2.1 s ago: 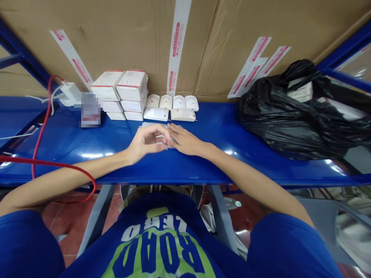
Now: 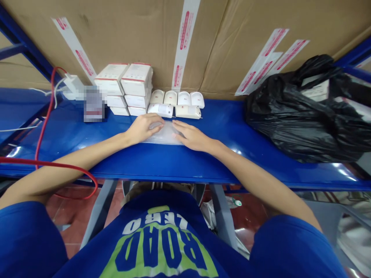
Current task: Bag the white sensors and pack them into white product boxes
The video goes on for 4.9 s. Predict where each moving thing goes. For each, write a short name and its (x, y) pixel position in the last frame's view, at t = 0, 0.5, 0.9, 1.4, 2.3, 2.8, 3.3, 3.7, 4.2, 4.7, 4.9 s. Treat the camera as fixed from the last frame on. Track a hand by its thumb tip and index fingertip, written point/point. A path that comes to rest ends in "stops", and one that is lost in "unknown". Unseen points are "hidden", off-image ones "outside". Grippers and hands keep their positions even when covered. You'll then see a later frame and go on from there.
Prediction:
cream-white sensor: (188, 111) (188, 111) (188, 111) (188, 111) (188, 111) (193, 117) (199, 109) (194, 119) (191, 121) (196, 120) (192, 126)
left hand: (163, 126)/(165, 127) (165, 135)/(168, 134) (162, 130)/(164, 133) (166, 142)/(172, 129) (170, 134)/(171, 132) (165, 133)/(163, 134) (162, 129)/(163, 132) (157, 124)/(158, 127) (160, 123)/(159, 126) stops
right hand: (171, 136)/(166, 125) (177, 128)/(172, 124) (185, 128)/(178, 126) (171, 142)/(167, 126) (183, 118)/(176, 110) (191, 126)/(188, 112) (192, 115)/(195, 102) (189, 127)/(186, 115) (187, 130)/(182, 117) (190, 132)/(184, 117) (189, 136)/(180, 122)

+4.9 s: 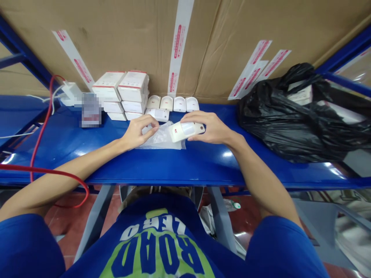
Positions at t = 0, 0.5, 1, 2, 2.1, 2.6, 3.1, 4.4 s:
cream-white sensor: (187, 130) (177, 130) (174, 128) (168, 127) (168, 127) (165, 130) (164, 126) (159, 122)
clear plastic bag: (158, 135) (160, 134) (161, 132) (160, 130) (159, 130) (157, 132) (156, 129) (166, 121)
left hand: (159, 127)/(157, 131) (161, 129)/(161, 130) (167, 141)/(161, 122) (165, 142)/(164, 115) (164, 141)/(163, 117) (166, 141)/(165, 121) (164, 133)/(169, 118) (161, 135)/(161, 111)
right hand: (184, 140)/(176, 126) (171, 140)/(167, 121) (173, 136)/(170, 114) (175, 125)/(172, 123) (175, 126)/(172, 123) (167, 131)/(167, 125) (165, 131)/(168, 132) (182, 114)/(186, 121)

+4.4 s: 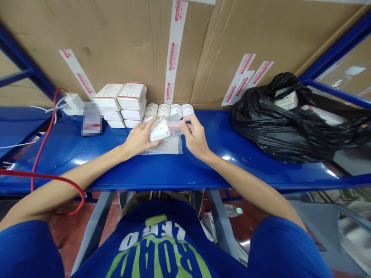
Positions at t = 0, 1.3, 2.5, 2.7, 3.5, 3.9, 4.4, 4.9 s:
cream-white sensor: (158, 130) (164, 135) (171, 128) (182, 118) (183, 123) (178, 126) hidden hidden
white product box with red trim: (132, 96) (132, 96) (136, 96) (152, 90) (153, 132) (153, 132) (159, 134) (157, 134)
clear plastic bag: (163, 128) (163, 135) (169, 128) (180, 118) (183, 123) (178, 126) hidden hidden
left hand: (159, 142)/(159, 119) (163, 145)/(165, 125) (146, 101)/(146, 85) (150, 105)/(156, 81) (158, 144)/(158, 122) (160, 144)/(159, 120) (163, 148)/(161, 122) (162, 149)/(161, 121)
right hand: (178, 121)/(182, 128) (162, 141)/(165, 122) (171, 132)/(176, 118) (187, 120)/(188, 106) (183, 128)/(189, 112) (177, 132)/(178, 117) (168, 138)/(169, 145) (171, 138)/(167, 128)

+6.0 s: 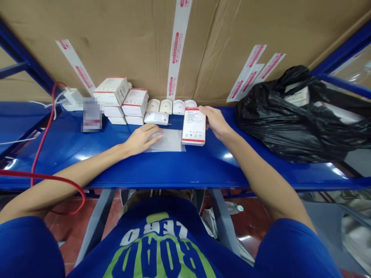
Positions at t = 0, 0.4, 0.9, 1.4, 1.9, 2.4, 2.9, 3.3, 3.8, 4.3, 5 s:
white sensor: (191, 104) (191, 104) (191, 104) (190, 108) (188, 130) (182, 118) (185, 125) (180, 135) (171, 137) (167, 130) (161, 133)
white product box with red trim: (194, 127) (190, 127) (206, 103) (206, 107) stops
clear plastic bag: (163, 141) (163, 141) (163, 141) (163, 141) (163, 141) (163, 141) (163, 140) (161, 139) (157, 136) (159, 132) (156, 135)
left hand: (162, 136)/(163, 134) (162, 142)/(163, 138) (165, 143)/(165, 135) (166, 142)/(165, 135) (164, 139)/(165, 138) (162, 139)/(160, 137) (160, 137)/(160, 139) (160, 136)/(160, 138) (168, 145)/(164, 135) (165, 141)/(158, 130) (169, 141)/(165, 133)
right hand: (193, 106)/(193, 114) (179, 139)/(177, 124) (196, 118)/(197, 108) (188, 117)/(185, 110) (189, 130)/(180, 126) (178, 129)/(178, 111) (183, 136)/(180, 122) (178, 145)/(173, 132) (169, 148)/(164, 127) (173, 127)/(172, 130) (170, 129)/(175, 135)

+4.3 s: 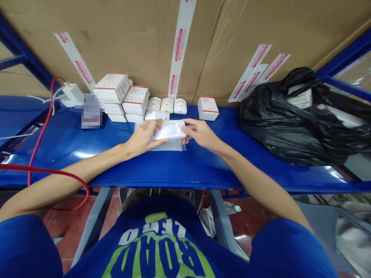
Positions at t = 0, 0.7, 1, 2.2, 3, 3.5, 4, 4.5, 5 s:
white sensor: (170, 130) (164, 132) (165, 132) (162, 122) (175, 125) (187, 114) (189, 118) (181, 121) hidden
white product box with red trim: (111, 88) (111, 88) (111, 88) (111, 88) (111, 88) (135, 70) (158, 130) (160, 127) (160, 127)
clear plastic bag: (161, 131) (158, 134) (158, 134) (168, 120) (175, 124) (186, 112) (188, 117) (183, 121) hidden
left hand: (167, 140)/(159, 129) (170, 140)/(166, 132) (171, 139)/(167, 131) (161, 134)/(155, 108) (150, 97)/(139, 72) (147, 96)/(135, 54) (159, 140)/(162, 119) (164, 141)/(165, 116) (166, 143)/(165, 116)
right hand: (175, 126)/(174, 129) (172, 129)/(176, 134) (172, 132)/(177, 137) (196, 111)/(192, 115) (173, 128)/(176, 113) (187, 120)/(192, 99) (187, 122)/(190, 106) (182, 119)/(179, 113) (176, 136)/(172, 119)

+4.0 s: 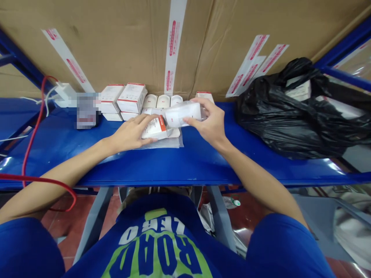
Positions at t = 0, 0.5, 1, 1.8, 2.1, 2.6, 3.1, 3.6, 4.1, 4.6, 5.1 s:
white sensor: (183, 115) (176, 119) hidden hidden hidden hidden hidden hidden hidden hidden hidden
white product box with red trim: (153, 128) (155, 125) (154, 125) (163, 125) (161, 127) (188, 129) (188, 123) (167, 136) (168, 137) (190, 102) (190, 103)
left hand: (155, 139)/(157, 117) (159, 139)/(160, 114) (161, 141)/(159, 114) (164, 137)/(163, 114) (167, 137)/(164, 114) (160, 141)/(161, 139) (160, 139)/(161, 136) (152, 117)/(160, 114) (159, 122)/(164, 123) (154, 124)/(157, 122) (158, 141)/(161, 136)
right hand: (181, 119)/(185, 103) (176, 116)/(174, 111) (170, 134)/(166, 117) (168, 122)/(164, 107) (164, 126)/(164, 109) (182, 121)/(182, 110) (184, 142)/(175, 131) (174, 155)/(158, 150) (174, 154)/(159, 151) (183, 125)/(177, 112) (184, 114)/(177, 102)

